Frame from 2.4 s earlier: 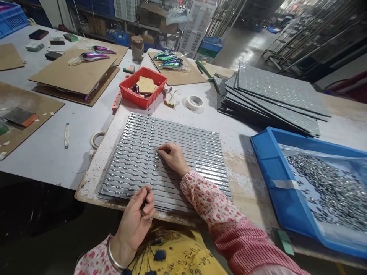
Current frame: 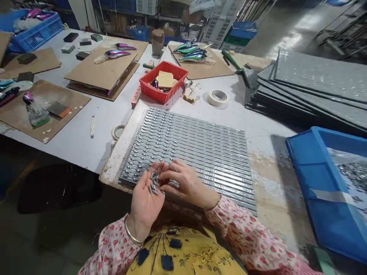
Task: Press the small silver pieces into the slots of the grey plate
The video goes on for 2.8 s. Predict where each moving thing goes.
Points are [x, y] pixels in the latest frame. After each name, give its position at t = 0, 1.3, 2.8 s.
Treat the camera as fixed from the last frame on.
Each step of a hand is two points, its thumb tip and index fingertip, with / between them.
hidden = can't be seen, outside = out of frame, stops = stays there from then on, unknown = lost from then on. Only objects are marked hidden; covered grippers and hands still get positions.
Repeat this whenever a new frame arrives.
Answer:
handful of small silver pieces: [154, 183] [160, 199] [161, 190]
left hand: [148, 171]/[155, 162] [158, 180]/[164, 181] [162, 175]/[160, 176]
right hand: [160, 187]/[160, 182] [170, 175]/[172, 174] [167, 175]/[166, 173]

